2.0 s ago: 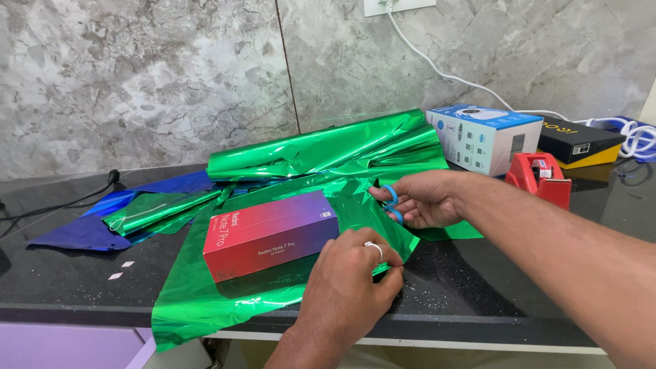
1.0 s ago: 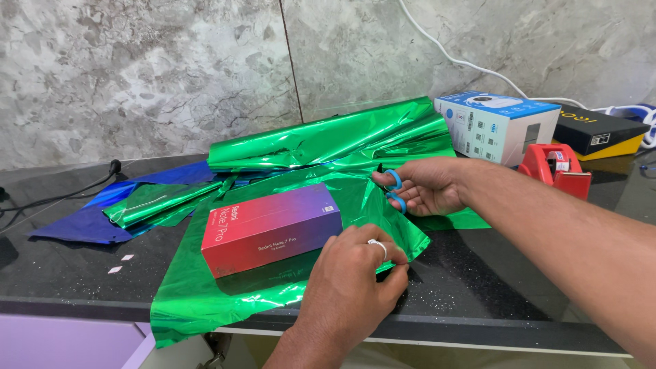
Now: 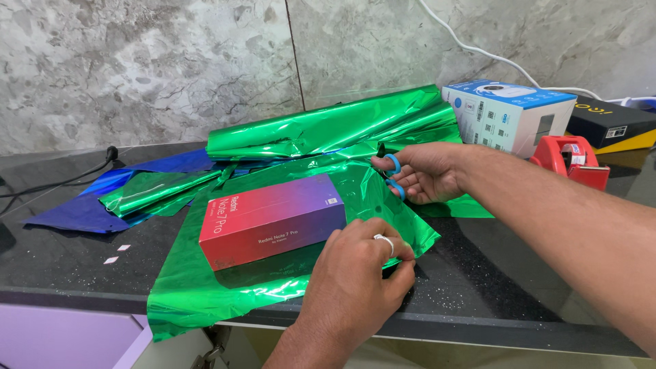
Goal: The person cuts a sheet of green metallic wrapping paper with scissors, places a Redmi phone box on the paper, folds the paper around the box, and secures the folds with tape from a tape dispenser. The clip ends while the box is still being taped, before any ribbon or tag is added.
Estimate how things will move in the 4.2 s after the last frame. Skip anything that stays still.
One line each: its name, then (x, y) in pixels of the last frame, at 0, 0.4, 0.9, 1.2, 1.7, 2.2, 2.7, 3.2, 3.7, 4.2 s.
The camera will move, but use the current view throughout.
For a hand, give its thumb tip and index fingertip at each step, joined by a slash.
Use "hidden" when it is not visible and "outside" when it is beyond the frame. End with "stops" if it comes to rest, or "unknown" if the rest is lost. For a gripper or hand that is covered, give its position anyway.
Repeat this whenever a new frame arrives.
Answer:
blue-handled scissors: (390, 175) (389, 179) (388, 178) (384, 175) (380, 169) (377, 164) (375, 161) (373, 154) (373, 149) (422, 146)
left hand: (408, 267)/(403, 265) (407, 267)/(404, 266) (408, 268)/(404, 266) (408, 268)/(406, 267) (410, 265)/(407, 264) (409, 267)/(405, 265) (409, 265)/(410, 264) (410, 265)/(409, 263) (413, 266)/(409, 264) (424, 272)/(403, 262)
right hand: (372, 163)/(391, 175) (374, 166)/(389, 174) (373, 167)/(386, 175) (369, 163)/(385, 171) (367, 158)/(378, 166) (361, 150)/(375, 160) (358, 149)/(370, 159) (356, 142)/(367, 156) (357, 137)/(367, 148) (408, 151)/(429, 150)

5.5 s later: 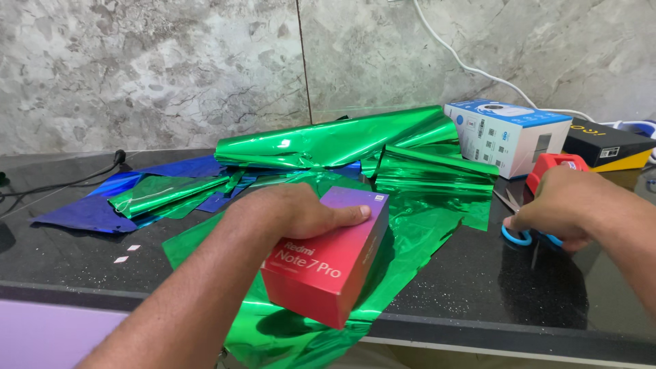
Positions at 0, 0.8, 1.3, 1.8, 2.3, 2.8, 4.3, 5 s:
Redmi Note 7 Pro phone box: (330, 254) (375, 260) (370, 252) (407, 260) (391, 269) stops
cut sheet of green metallic paper: (318, 275) (293, 258) (423, 284) (440, 305) (384, 273) stops
roll of green metallic paper: (336, 139) (336, 139) (336, 139) (336, 139) (342, 136) (340, 140) (325, 137) (322, 145)
left hand: (366, 216)/(310, 223) (417, 230)/(349, 192) (407, 225)/(342, 180) (440, 221)/(359, 171) (388, 165)/(359, 163) (403, 178)/(374, 186) (340, 135)/(323, 113) (338, 155)/(331, 134)
right hand: (511, 228)/(557, 227) (405, 244)/(410, 220) (449, 232)/(446, 201) (426, 244)/(413, 221) (471, 173)/(496, 148) (451, 179)/(471, 156) (400, 122)/(398, 114) (389, 139)/(386, 121)

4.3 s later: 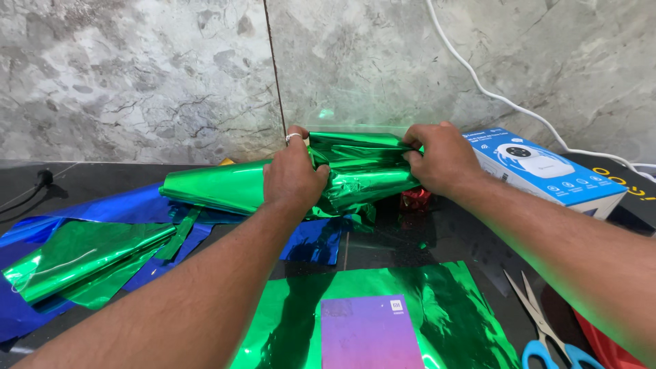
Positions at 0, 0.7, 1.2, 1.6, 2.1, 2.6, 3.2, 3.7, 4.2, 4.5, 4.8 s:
Redmi Note 7 Pro phone box: (369, 336) (369, 336) (369, 336) (369, 336) (369, 336) (369, 336) (369, 336) (390, 358) (383, 314) (387, 297) (391, 284)
roll of green metallic paper: (302, 182) (300, 183) (295, 173) (223, 177) (131, 236) (133, 255) (67, 290) stops
left hand: (325, 171)/(303, 138) (323, 188)/(316, 158) (312, 167)/(306, 150) (228, 162)/(217, 152) (123, 220)/(118, 216) (169, 232)/(129, 222) (333, 242)/(310, 228) (397, 339)/(349, 288) (363, 283)/(351, 284) (322, 300)/(296, 269) (322, 352)/(242, 292)
right hand: (408, 157)/(407, 144) (392, 170)/(390, 143) (384, 148)/(385, 132) (336, 137)/(352, 90) (346, 162)/(362, 120) (381, 181)/(410, 141) (482, 250)/(511, 217) outside/(441, 342) outside/(432, 341) outside/(420, 334) outside/(410, 360)

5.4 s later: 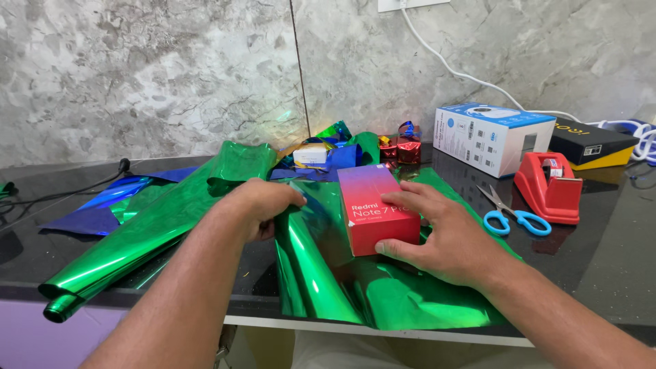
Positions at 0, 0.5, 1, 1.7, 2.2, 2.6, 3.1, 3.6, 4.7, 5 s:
Redmi Note 7 Pro phone box: (375, 207) (392, 204) (398, 192) (386, 176) (369, 189) (370, 188) (370, 186) (367, 189) (370, 198) (370, 197)
cut sheet of green metallic paper: (379, 261) (409, 262) (411, 250) (399, 234) (382, 239) (369, 245) (379, 246) stops
left hand: (305, 198)/(298, 204) (373, 172)/(363, 174) (381, 192)/(372, 190) (356, 166)/(354, 181) (297, 160)/(314, 183) (323, 206)/(300, 156) (348, 244)/(330, 206) (347, 245)/(330, 206) (342, 251)/(331, 208) (339, 244)/(329, 206)
right hand: (383, 252)/(385, 194) (391, 246)/(385, 194) (417, 220)/(400, 185) (391, 201)/(386, 181) (375, 220)/(391, 179) (363, 229)/(384, 172) (361, 223)/(383, 183) (353, 230)/(380, 189) (386, 216)/(385, 195) (377, 215)/(388, 197)

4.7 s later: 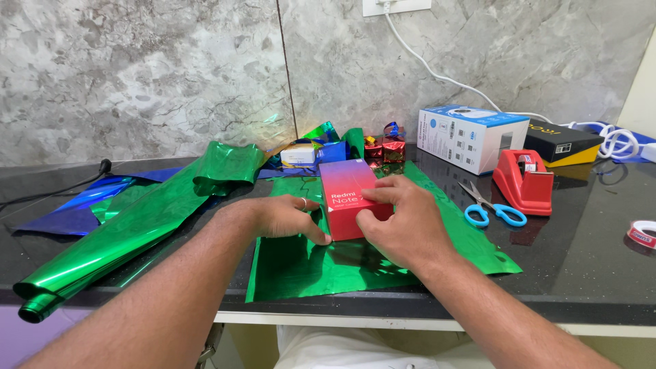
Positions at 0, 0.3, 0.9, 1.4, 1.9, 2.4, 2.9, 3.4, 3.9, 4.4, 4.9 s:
Redmi Note 7 Pro phone box: (353, 198) (352, 196) (352, 197) (352, 199) (370, 187) (370, 187) (371, 194) (377, 195) (376, 194) (366, 198) (358, 203)
cut sheet of green metallic paper: (364, 244) (363, 244) (364, 244) (368, 247) (374, 238) (376, 239) (396, 230) (403, 233) (391, 238) (379, 235) (366, 232)
left hand: (325, 247)/(314, 207) (321, 240)/(312, 205) (291, 220)/(264, 225) (305, 177)/(293, 176) (344, 160)/(341, 164) (352, 192)/(347, 188) (350, 193)/(349, 180) (356, 194)/(353, 185) (348, 187)/(356, 184) (326, 204)/(336, 198) (340, 221)/(336, 201)
right hand: (366, 211)/(365, 192) (357, 210)/(367, 194) (354, 214)/(368, 196) (353, 217)/(369, 198) (357, 215)/(367, 196) (360, 199)/(377, 191) (422, 202)/(443, 194) (423, 206)/(448, 187) (353, 188)/(377, 206) (354, 212)/(361, 209) (375, 219)/(363, 207)

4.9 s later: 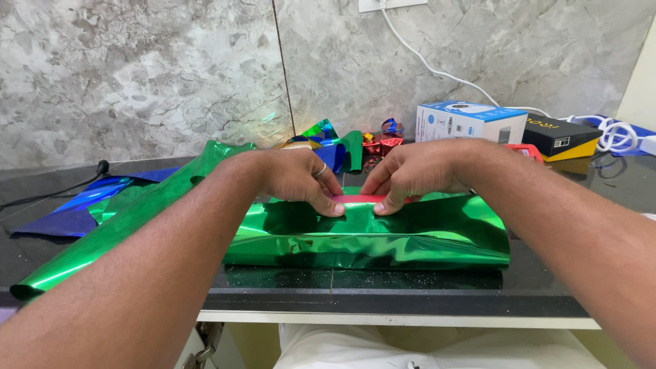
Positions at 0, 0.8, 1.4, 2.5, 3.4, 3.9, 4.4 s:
cut sheet of green metallic paper: (367, 230) (367, 227) (362, 227) (364, 227) (360, 222) (357, 221) (356, 226)
left hand: (341, 219)/(336, 199) (358, 206)/(348, 196) (343, 211)/(340, 200) (315, 199)/(304, 195) (330, 191)/(339, 172) (328, 193)/(324, 181) (333, 225)/(333, 210)
right hand: (376, 216)/(363, 204) (377, 199)/(371, 189) (378, 200)/(371, 191) (376, 200)/(370, 189) (378, 200)/(375, 188) (375, 206)/(405, 120) (379, 205)/(395, 156)

